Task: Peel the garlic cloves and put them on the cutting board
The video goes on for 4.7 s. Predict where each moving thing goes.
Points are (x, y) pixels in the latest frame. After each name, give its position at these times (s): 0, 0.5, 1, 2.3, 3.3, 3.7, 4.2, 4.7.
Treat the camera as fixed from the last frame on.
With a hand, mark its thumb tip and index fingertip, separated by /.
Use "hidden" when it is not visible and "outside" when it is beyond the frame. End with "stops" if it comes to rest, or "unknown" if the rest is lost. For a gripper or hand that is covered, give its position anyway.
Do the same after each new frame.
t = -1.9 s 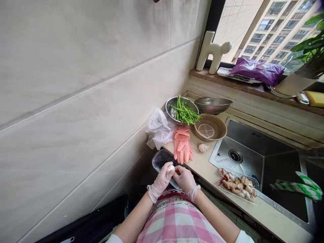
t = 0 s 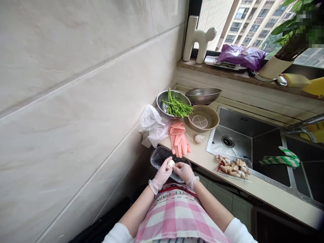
left hand: (173, 167)/(172, 158) (175, 170)/(172, 161) (170, 167)/(167, 159) (173, 172)/(172, 163) (178, 173)/(177, 167) (180, 173)/(178, 166) (179, 172)/(176, 166) (177, 171)/(174, 163)

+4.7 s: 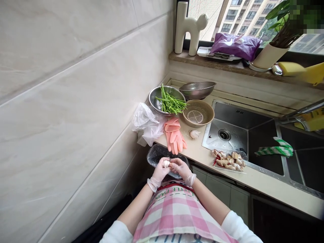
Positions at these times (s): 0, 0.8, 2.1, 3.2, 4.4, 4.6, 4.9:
white garlic bulb: (167, 163) hidden (170, 163) (173, 164) (175, 163) (174, 162) (174, 168)
right hand: (170, 165)/(171, 163) (222, 154)/(221, 153) (171, 166)/(171, 164) unknown

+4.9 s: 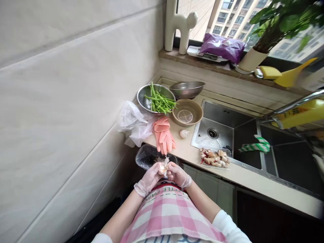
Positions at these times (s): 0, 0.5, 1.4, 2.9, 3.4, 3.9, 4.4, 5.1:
white garlic bulb: (163, 169) (167, 168) (159, 159) (161, 163) (159, 164) (159, 164) (158, 168) (158, 167)
left hand: (162, 164)/(164, 166) (166, 164)/(168, 164) (157, 160)/(157, 160) (160, 163)/(163, 162) (157, 162)/(159, 161) (161, 165)/(160, 162) stops
right hand: (170, 166)/(170, 168) (166, 169)/(171, 167) (214, 158)/(216, 158) (162, 168)/(162, 170) (201, 153)/(200, 155) (170, 168)/(171, 167) (165, 171)/(164, 173) (161, 172)/(161, 173)

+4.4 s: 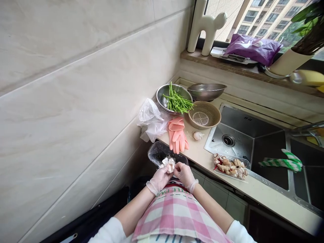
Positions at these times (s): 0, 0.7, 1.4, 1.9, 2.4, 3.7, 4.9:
right hand: (175, 170)/(175, 172) (172, 169)/(172, 171) (175, 163)/(174, 164) (231, 160)/(233, 160) (172, 168)/(171, 169) (173, 166)/(171, 169) (174, 162)/(175, 165)

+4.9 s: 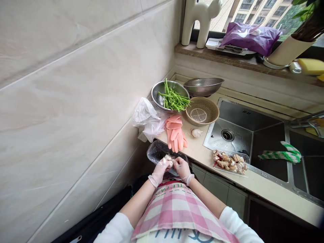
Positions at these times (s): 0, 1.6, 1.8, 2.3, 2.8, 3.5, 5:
left hand: (173, 161)/(171, 161) (169, 160)/(169, 159) (168, 159)/(168, 158) (166, 157)/(165, 156) (171, 159)/(168, 156) (171, 161)/(169, 161) (168, 156)/(170, 158)

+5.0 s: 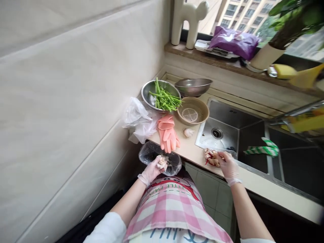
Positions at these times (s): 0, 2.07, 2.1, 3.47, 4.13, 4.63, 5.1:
left hand: (160, 157)/(162, 159) (165, 163)/(163, 157) (165, 163)/(163, 157) (163, 169)/(166, 161) (168, 169)/(166, 165) (164, 164)/(167, 164) (159, 160)/(163, 159)
right hand: (217, 154)/(218, 154) (163, 167)/(165, 165) (163, 167)/(165, 165) (162, 165)/(162, 168) (166, 161)/(168, 168) (165, 162)/(165, 168) (170, 157)/(169, 163)

